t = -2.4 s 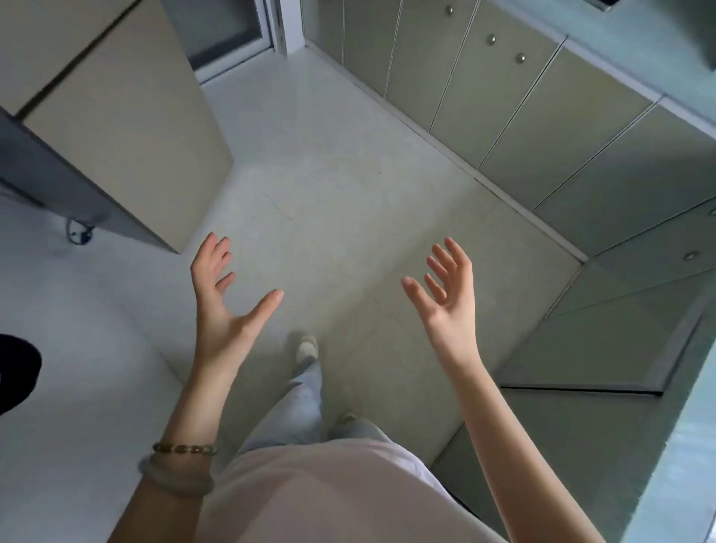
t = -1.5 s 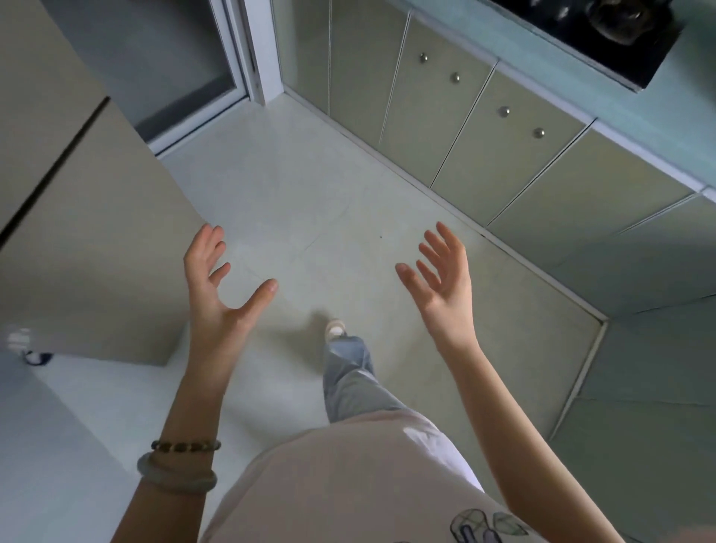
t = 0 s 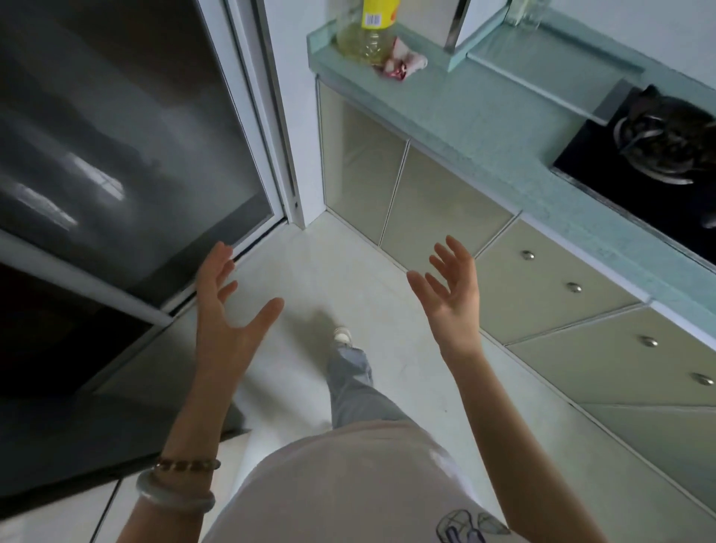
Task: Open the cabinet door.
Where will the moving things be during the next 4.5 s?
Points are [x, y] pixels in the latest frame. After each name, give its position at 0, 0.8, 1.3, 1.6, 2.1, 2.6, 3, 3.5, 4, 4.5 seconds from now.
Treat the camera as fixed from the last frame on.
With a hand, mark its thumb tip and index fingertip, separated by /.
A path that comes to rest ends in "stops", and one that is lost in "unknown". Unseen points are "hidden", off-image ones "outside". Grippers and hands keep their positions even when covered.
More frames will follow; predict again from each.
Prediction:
left hand: [281, 300]/[228, 243] [309, 111]/[287, 61] [295, 72]/[294, 30] [302, 69]/[306, 30] [317, 103]/[318, 65] [342, 95]/[350, 75] [353, 137]/[357, 114] [367, 180]/[371, 153] [373, 142]/[374, 123] [371, 122]/[381, 120]
right hand: [409, 271]/[442, 238] [397, 122]/[429, 101] [391, 105]/[429, 98] [381, 107]/[421, 100] [383, 147]/[427, 141] [389, 138]/[428, 124] [388, 164]/[420, 156] [395, 190]/[418, 178] [393, 155]/[404, 141] [393, 141]/[404, 126]

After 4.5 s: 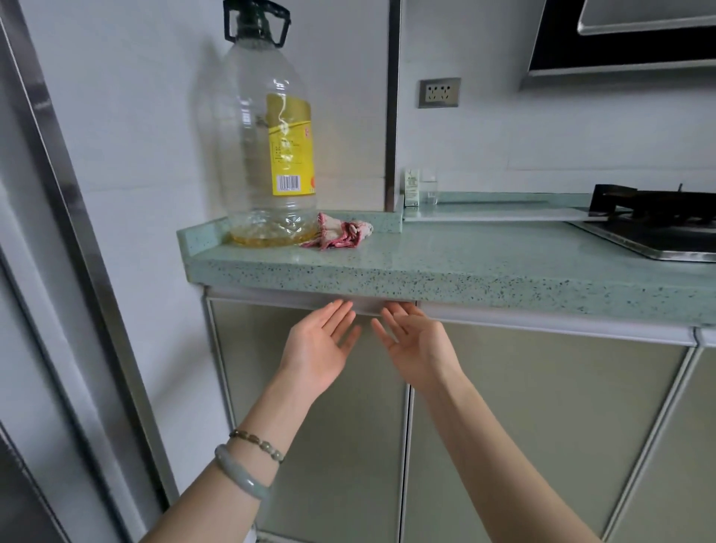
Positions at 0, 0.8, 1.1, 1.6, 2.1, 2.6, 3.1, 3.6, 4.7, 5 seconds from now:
olive cabinet door with silver trim: [311, 420] [298, 477] [289, 490] outside outside outside outside [165, 508] stops
olive cabinet door with silver trim: [537, 437] [537, 437] [537, 437] [537, 437] [537, 437] [537, 437] [537, 437] [537, 437] outside outside
left hand: [336, 307]/[348, 303] [297, 358]/[343, 318] [284, 366]/[329, 340] [269, 473]/[260, 374] outside outside [76, 494]/outside [413, 412]/[390, 366] [474, 537]/[459, 474] outside/[523, 528]
right hand: [388, 322]/[391, 296] [339, 424]/[352, 361] [355, 464]/[340, 398] [319, 471]/[258, 400] outside outside [251, 447]/[209, 379] [415, 374]/[404, 341] [486, 477]/[469, 452] [561, 528]/[544, 522]

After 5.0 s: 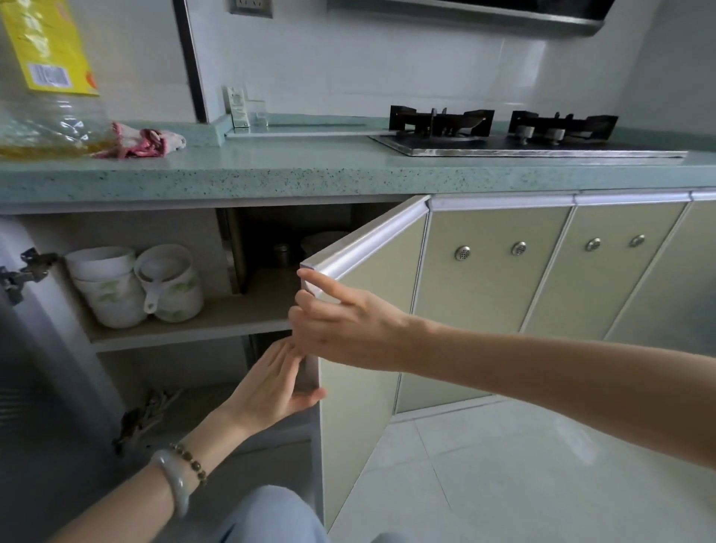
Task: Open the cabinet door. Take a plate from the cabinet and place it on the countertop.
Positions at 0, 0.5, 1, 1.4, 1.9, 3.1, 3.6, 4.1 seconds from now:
olive cabinet door with silver trim: [364, 364] [444, 368] [481, 363] [474, 362] [477, 330] stops
left hand: [330, 384]/[317, 339] [473, 428]/[458, 355] [564, 404]/[557, 337] [568, 413]/[554, 337] [382, 389]/[382, 339] [281, 392]/[264, 370] [283, 377]/[275, 367] [281, 380]/[281, 376]
right hand: [317, 312]/[313, 317] [477, 349]/[480, 355] [606, 331]/[601, 340] [607, 349]/[579, 345] [395, 345]/[386, 347] [323, 378]/[329, 367] [334, 364]/[336, 362] [334, 372]/[333, 373]

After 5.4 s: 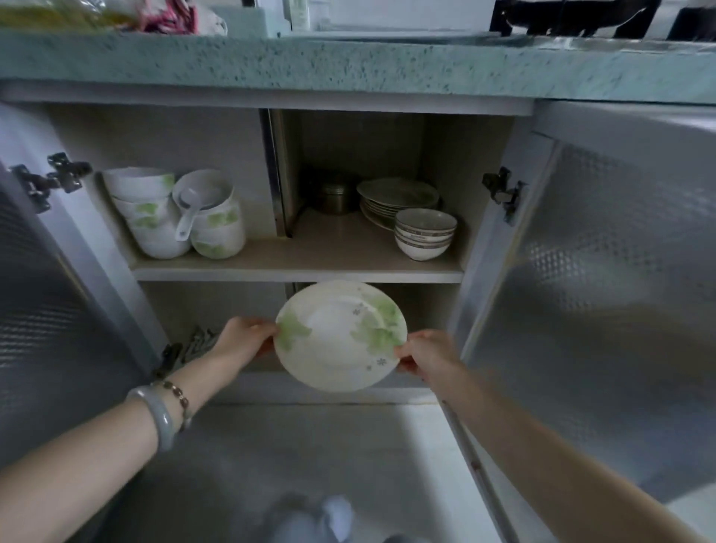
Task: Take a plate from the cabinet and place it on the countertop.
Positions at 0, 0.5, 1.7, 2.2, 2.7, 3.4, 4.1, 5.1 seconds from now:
white plate with green leaf pattern: [340, 335] [354, 316] outside hidden hidden outside outside outside
left hand: [276, 330]/[279, 339] [295, 321]/[293, 320] outside unknown
right hand: [391, 356]/[396, 346] [412, 336]/[415, 323] unknown

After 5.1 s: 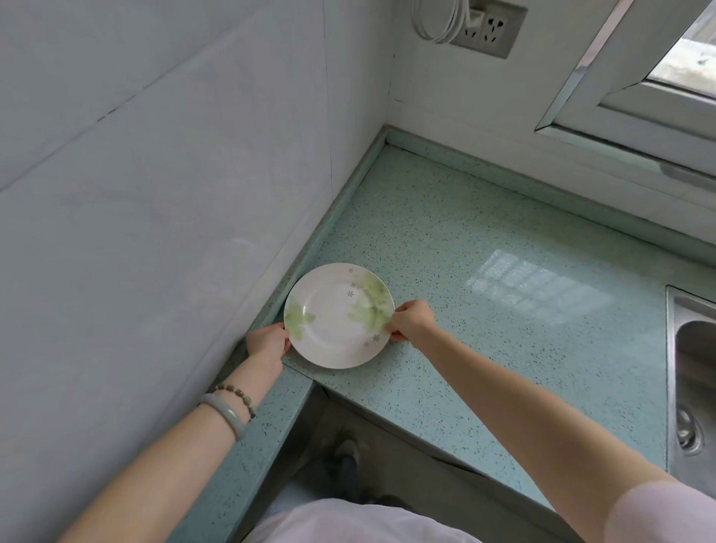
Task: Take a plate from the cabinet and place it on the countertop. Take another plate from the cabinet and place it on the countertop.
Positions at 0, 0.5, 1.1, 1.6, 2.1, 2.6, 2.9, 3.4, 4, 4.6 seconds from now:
white plate with green leaf pattern: [339, 316] [339, 316] [375, 321] [390, 331] [391, 331] [400, 330] [400, 330] [400, 330] hidden hidden
left hand: [291, 339]/[289, 322] [290, 341]/[284, 326] [320, 335]/[319, 320] [336, 341]/[333, 325] [338, 331]/[331, 319] [413, 290]/[374, 224] [568, 369]/[545, 253] outside unknown
right hand: [389, 330]/[388, 321] [393, 334]/[388, 326] [433, 347]/[427, 337] [443, 366]/[440, 355] [439, 360]/[455, 344] [476, 316]/[541, 272] [661, 405]/outside outside unknown

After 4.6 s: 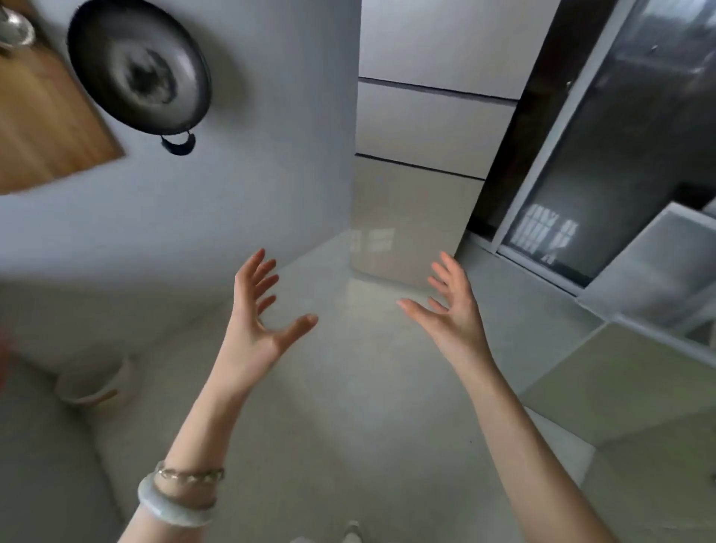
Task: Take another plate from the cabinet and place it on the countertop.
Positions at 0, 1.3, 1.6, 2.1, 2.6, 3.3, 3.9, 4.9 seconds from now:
left hand: [316, 318]/[268, 249] [542, 155]/[553, 123] [610, 139]/[620, 113] [687, 165]/outside outside outside [676, 337]/[704, 341] [666, 407]/[681, 413]
right hand: [398, 302]/[434, 253] [584, 174]/[626, 167] [642, 171]/[687, 168] outside outside outside [677, 357]/[696, 379] [653, 428]/[661, 448]

